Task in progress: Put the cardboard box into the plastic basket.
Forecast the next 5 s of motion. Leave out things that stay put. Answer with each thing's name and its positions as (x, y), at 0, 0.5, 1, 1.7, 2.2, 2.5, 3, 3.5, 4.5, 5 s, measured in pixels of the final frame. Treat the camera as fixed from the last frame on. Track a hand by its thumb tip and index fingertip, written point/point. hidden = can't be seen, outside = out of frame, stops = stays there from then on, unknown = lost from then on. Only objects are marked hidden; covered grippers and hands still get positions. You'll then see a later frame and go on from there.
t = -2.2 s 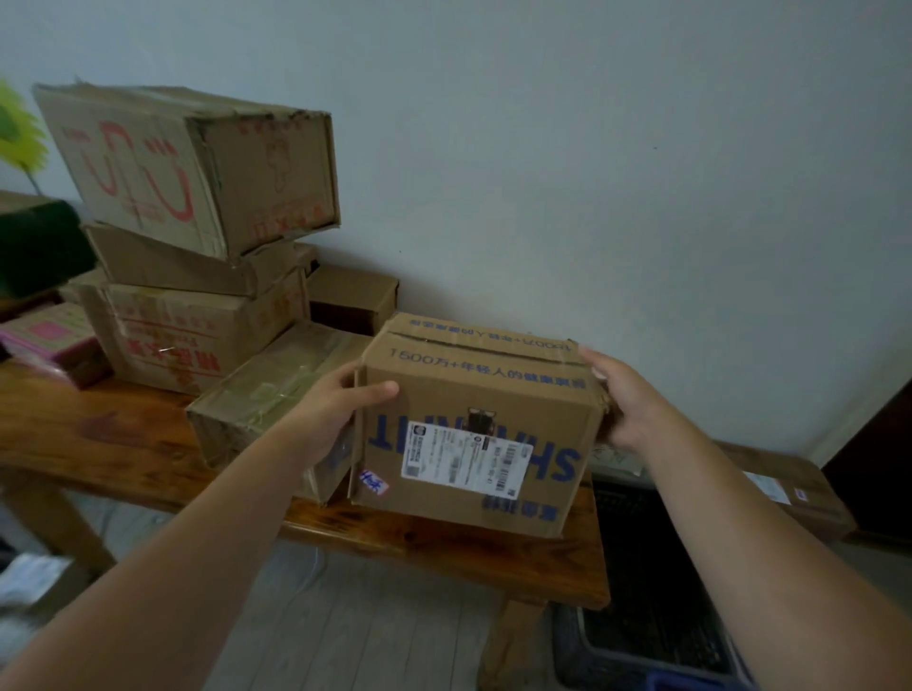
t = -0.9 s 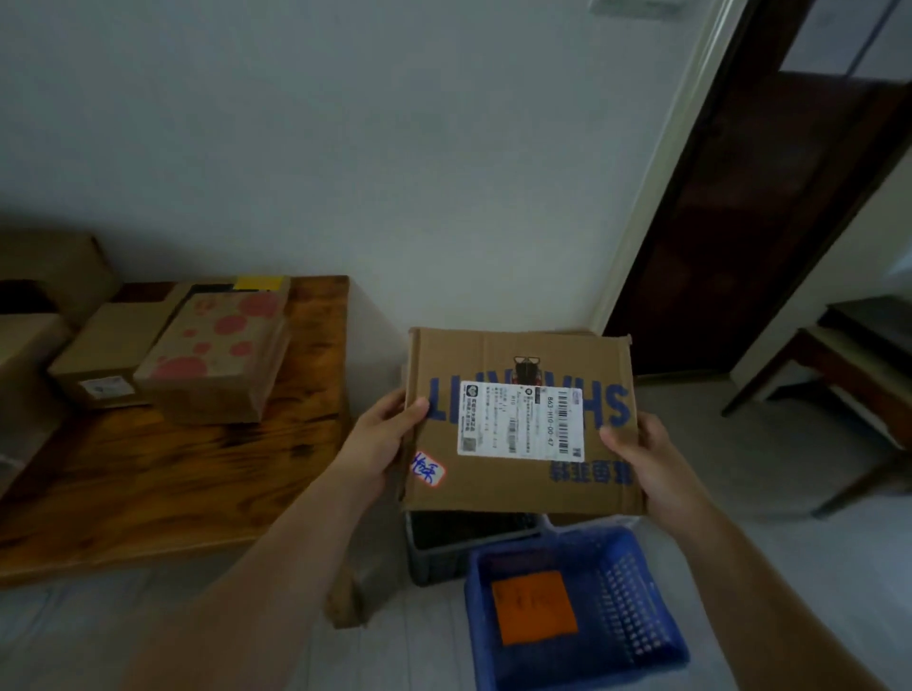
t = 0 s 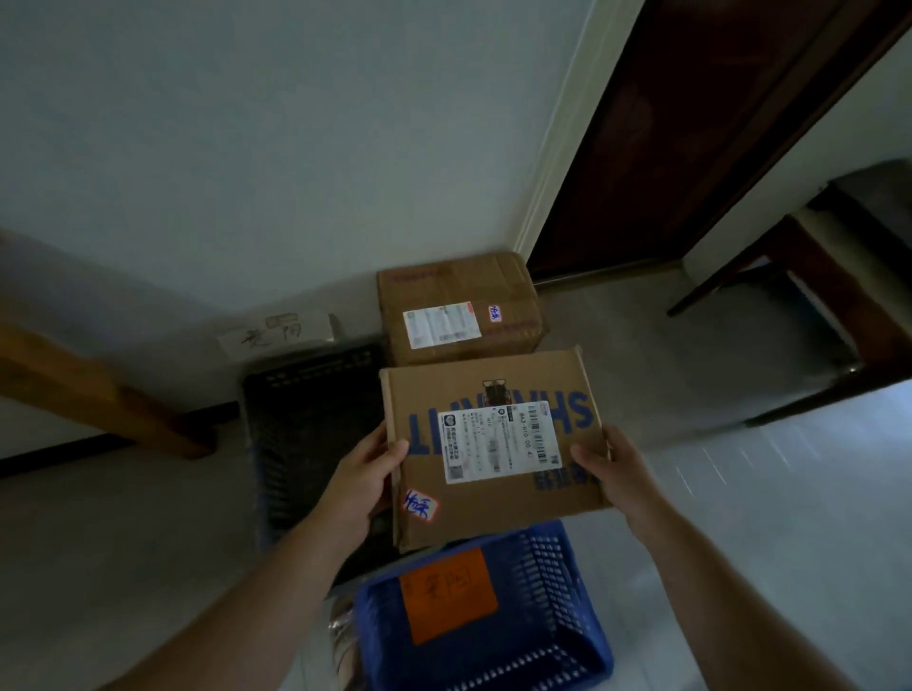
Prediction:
cardboard box with blue lettering: (496, 447) (501, 411) stops
left hand: (405, 440)/(398, 418) (445, 416)/(436, 406) (442, 408)/(421, 411) (305, 340)/(312, 347) unknown
right hand: (567, 446)/(576, 438) (550, 411)/(555, 401) (546, 405)/(568, 394) (410, 332)/(432, 318) outside unknown

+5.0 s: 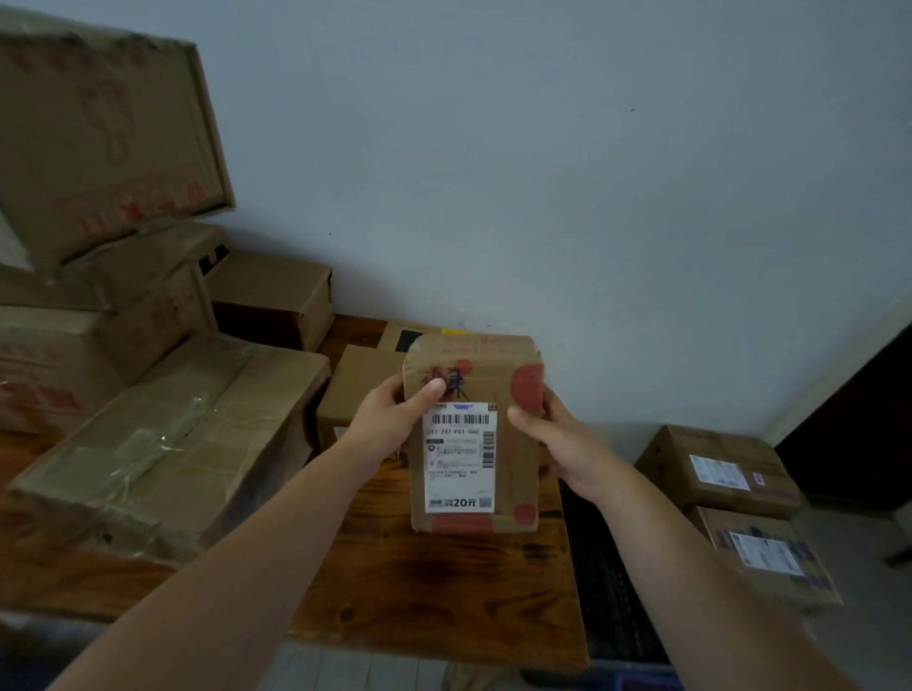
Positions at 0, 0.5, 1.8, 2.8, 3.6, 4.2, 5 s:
cardboard box with red dots: (473, 435) (489, 453) (798, 548) (753, 540) (762, 533) stops
left hand: (442, 378)/(435, 377) (456, 409)/(445, 386) (790, 552)/(752, 529) (747, 544)/(722, 529) (776, 468)/(737, 463) (737, 485)/(683, 464) (385, 421)/(357, 409)
right hand: (499, 406)/(516, 378) (525, 426)/(536, 417) (864, 598)/(881, 571) (793, 564)/(791, 553) (813, 492)/(810, 494) (763, 487)/(753, 473) (466, 431)/(473, 420)

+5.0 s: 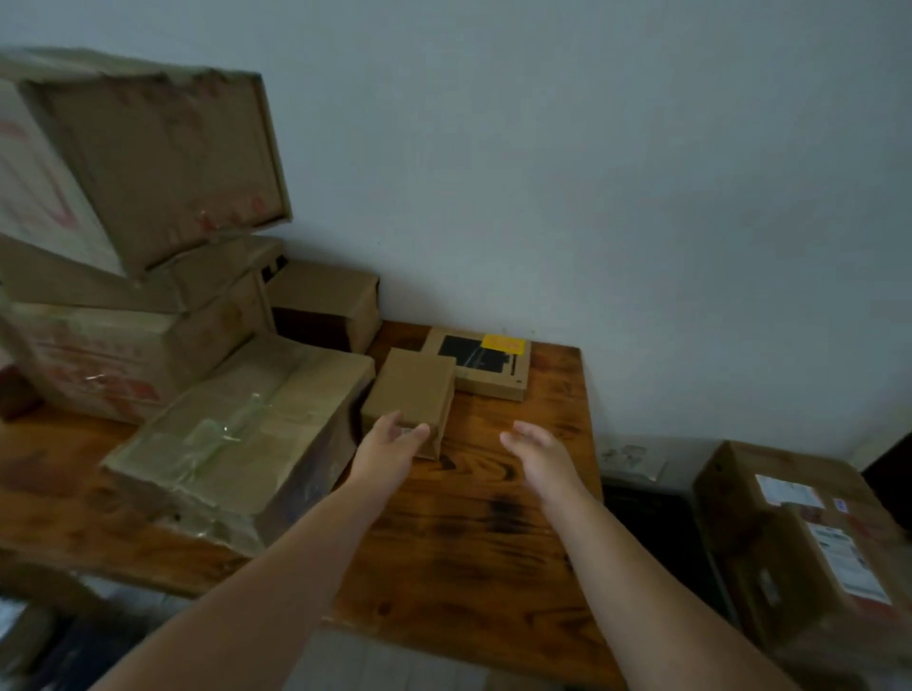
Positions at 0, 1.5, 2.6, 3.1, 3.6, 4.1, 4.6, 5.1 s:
small plain cardboard box with white labels: (409, 399) (444, 360) (438, 399) (544, 439) (854, 603) outside outside outside
left hand: (421, 418)/(395, 406) (406, 384)/(401, 329) (404, 345)/(404, 348) (483, 397)/(482, 408) (789, 529)/(750, 521) outside/(889, 519) outside outside/(903, 563)
right hand: (501, 433)/(509, 422) (466, 339)/(468, 349) (447, 372)/(458, 366) (585, 447)/(626, 465) outside outside outside outside

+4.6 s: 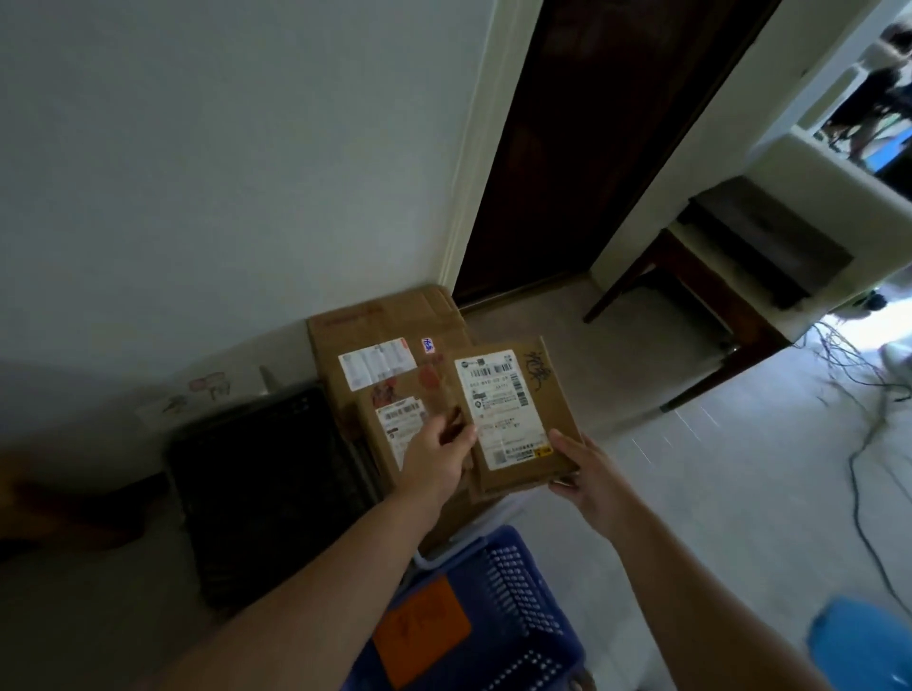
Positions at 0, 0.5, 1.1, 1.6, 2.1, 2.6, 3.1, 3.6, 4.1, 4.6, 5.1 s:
cardboard box with red dots: (403, 423) (415, 440) (418, 440) (421, 432) stops
small plain cardboard box with white labels: (512, 413) (499, 397) (489, 401) (479, 400) stops
left hand: (473, 422)/(467, 410) (491, 416)/(465, 398) (486, 417)/(457, 392) (400, 402)/(374, 378) outside unknown
right hand: (545, 437)/(539, 428) (525, 409)/(521, 405) (509, 409)/(514, 400) (453, 382)/(453, 380) (35, 665)/(89, 590) unknown

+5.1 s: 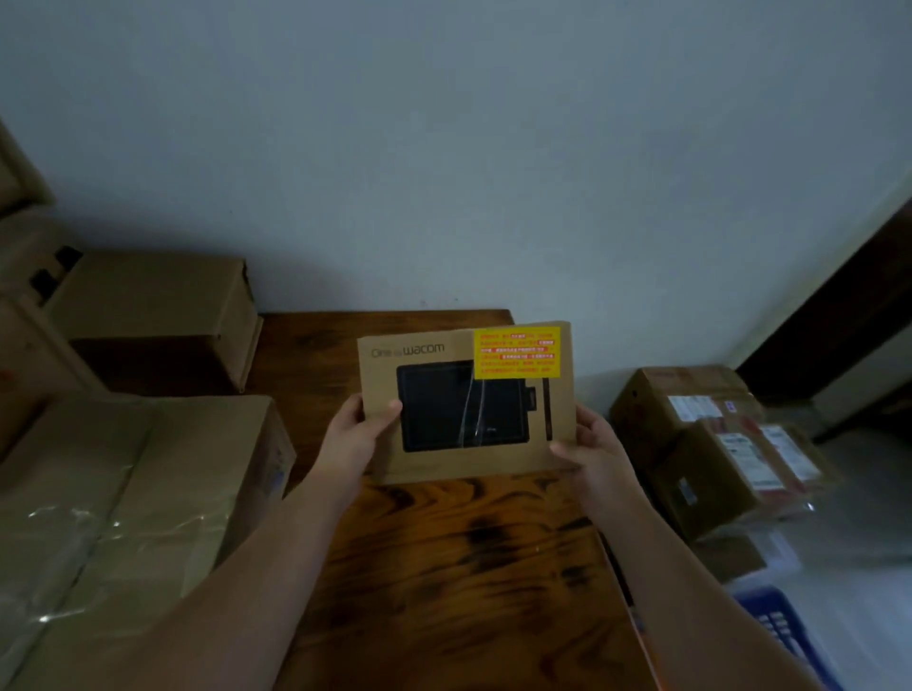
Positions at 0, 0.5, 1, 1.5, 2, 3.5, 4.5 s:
flat Wacom tablet box with yellow sticker: (467, 403) (523, 411) (546, 403) (580, 432) (697, 445) (727, 371) (718, 392)
left hand: (394, 401)/(384, 388) (440, 375)/(449, 371) (474, 419)/(457, 387) (506, 379)/(499, 393) (632, 425)/(622, 434) (705, 384)/(685, 365) (760, 433)/(726, 406)
right hand: (549, 446)/(557, 407) (623, 400)/(601, 392) (626, 418)/(636, 380) (694, 406)/(669, 405) (803, 502)/(787, 481) (776, 389)/(776, 382) (769, 426)/(770, 407)

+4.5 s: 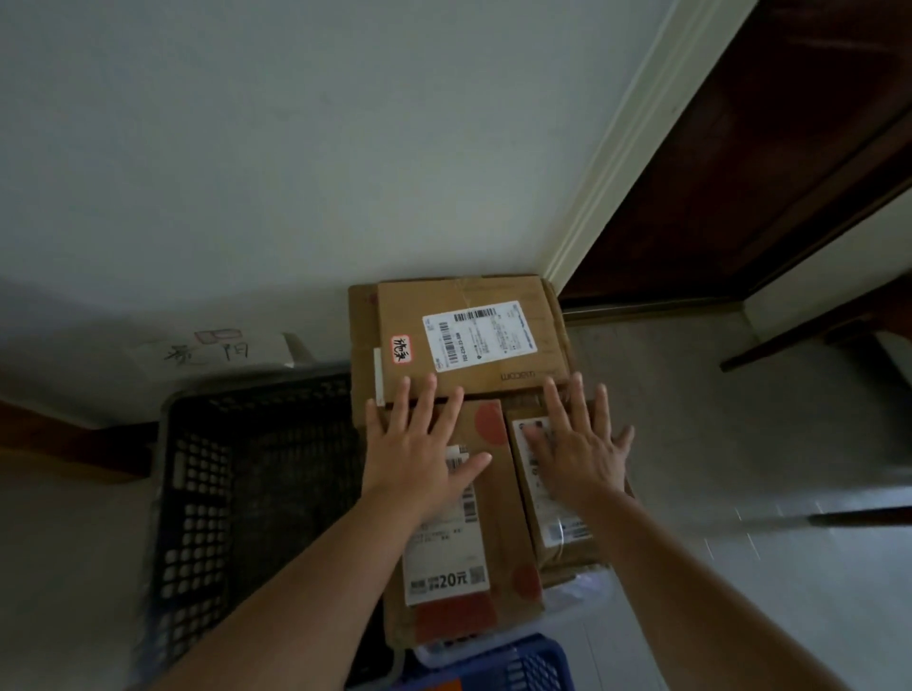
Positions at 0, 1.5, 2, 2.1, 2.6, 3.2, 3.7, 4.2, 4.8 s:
left hand: (491, 449)/(454, 377) (479, 389)/(431, 332) (462, 485)/(394, 411) (462, 480)/(399, 412) (451, 470)/(396, 414) (257, 634)/(198, 467) unknown
right hand: (531, 421)/(556, 375) (496, 367)/(492, 326) (566, 444)/(622, 398) (566, 434)/(613, 392) (562, 436)/(608, 392) (434, 606)/(496, 548) unknown

